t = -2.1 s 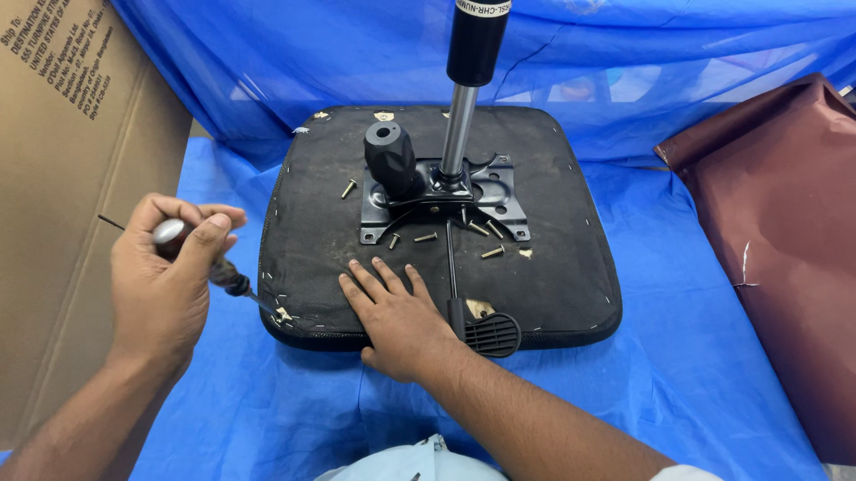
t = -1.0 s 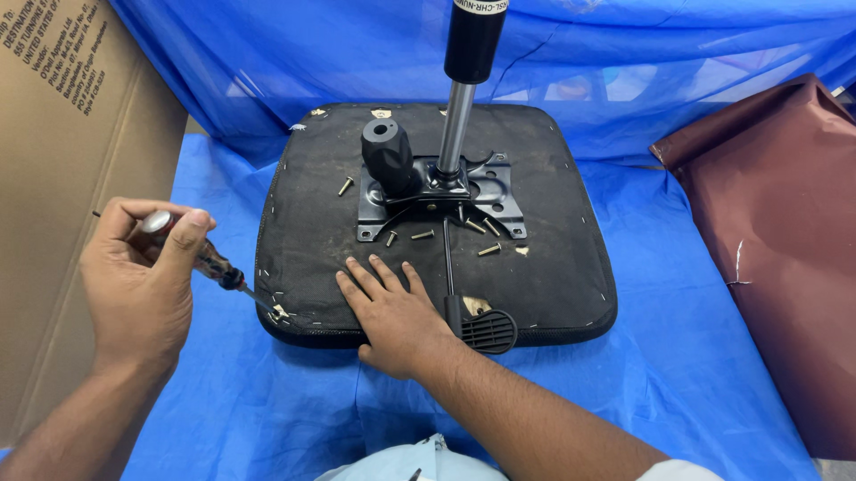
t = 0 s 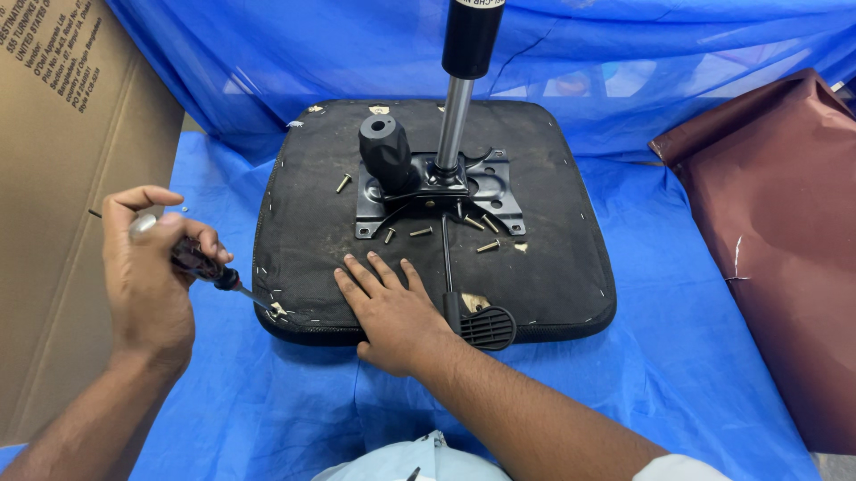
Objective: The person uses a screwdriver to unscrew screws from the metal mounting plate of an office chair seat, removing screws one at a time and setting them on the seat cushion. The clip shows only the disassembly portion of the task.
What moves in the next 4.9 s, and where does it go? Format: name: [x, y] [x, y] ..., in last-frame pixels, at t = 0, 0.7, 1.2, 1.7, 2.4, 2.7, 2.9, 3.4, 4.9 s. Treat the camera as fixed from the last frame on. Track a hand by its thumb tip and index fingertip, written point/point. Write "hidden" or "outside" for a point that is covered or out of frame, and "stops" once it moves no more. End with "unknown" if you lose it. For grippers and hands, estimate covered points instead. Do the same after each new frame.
left hand: [183, 211]/[176, 204] [174, 214]/[174, 199] [184, 200]/[173, 206] [188, 204]/[172, 220] [180, 199]/[168, 209] [163, 206]/[193, 194] [201, 205]/[182, 209] [182, 212]/[187, 205] [200, 206]/[167, 207]

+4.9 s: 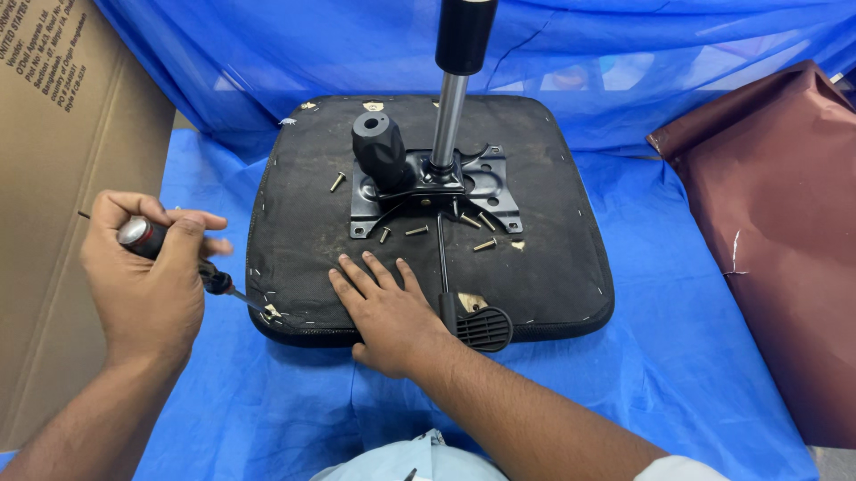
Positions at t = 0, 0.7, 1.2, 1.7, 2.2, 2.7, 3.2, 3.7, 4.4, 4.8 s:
screwdriver with black and red handle: [205, 273] [200, 278] [215, 264] [207, 259] [202, 261] [208, 260] [202, 261] [204, 275] [205, 279] [220, 257]
left hand: [194, 209]/[161, 211] [191, 210]/[159, 221] [196, 209]/[176, 204] [162, 209]/[176, 193] [145, 217]/[166, 193] [164, 207]/[178, 188] [148, 209]/[168, 193] [197, 208]/[171, 217] [192, 204]/[174, 225] [203, 204]/[192, 213]

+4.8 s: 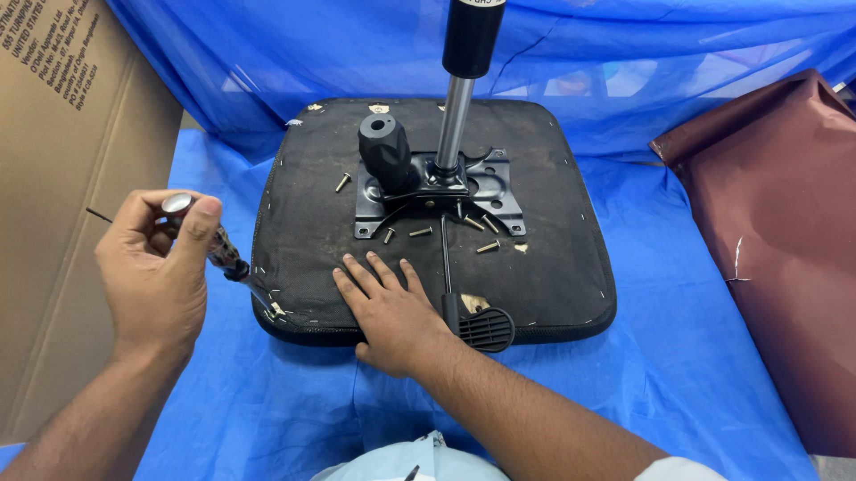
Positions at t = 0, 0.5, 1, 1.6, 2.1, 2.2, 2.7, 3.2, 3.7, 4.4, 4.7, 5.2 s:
screwdriver with black and red handle: [225, 255] [212, 267] [217, 263] [216, 255] [210, 258] [217, 252] [211, 259] [210, 267] [215, 259] [205, 272] [208, 253] [216, 254]
left hand: [209, 202]/[198, 211] [169, 208]/[183, 198] [207, 203]/[170, 213] [187, 206]/[183, 201] [159, 201]/[179, 185] [185, 195]/[187, 190] [153, 214]/[172, 189] [187, 202]/[170, 205] [173, 197]/[176, 199] [183, 200]/[158, 204] [158, 204]/[175, 194] [162, 205]/[198, 190]

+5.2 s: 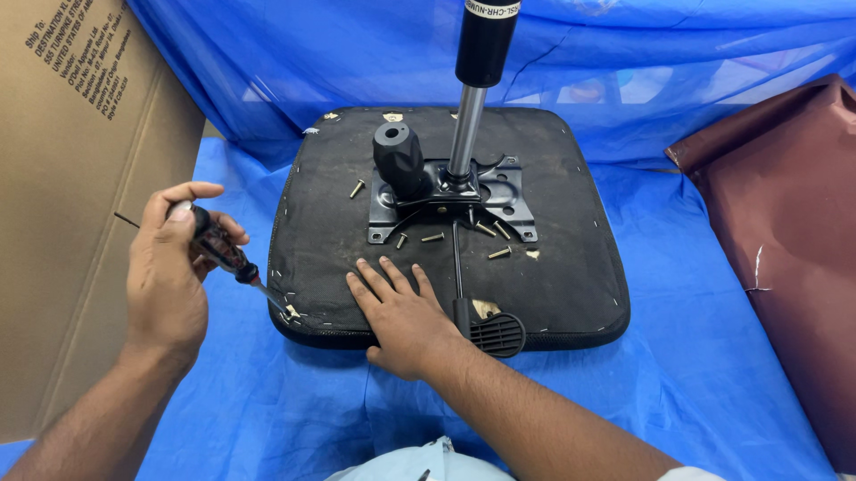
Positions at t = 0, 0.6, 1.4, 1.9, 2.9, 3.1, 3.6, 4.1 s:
screwdriver with black and red handle: [231, 258] [231, 263] [231, 258] [226, 258] [213, 273] [218, 273] stops
left hand: [183, 211]/[216, 197] [187, 215]/[205, 194] [205, 211]/[202, 202] [181, 218]/[194, 204] [151, 235]/[172, 216] [190, 227]/[169, 231] [175, 216]/[187, 212] [166, 213]/[180, 209]

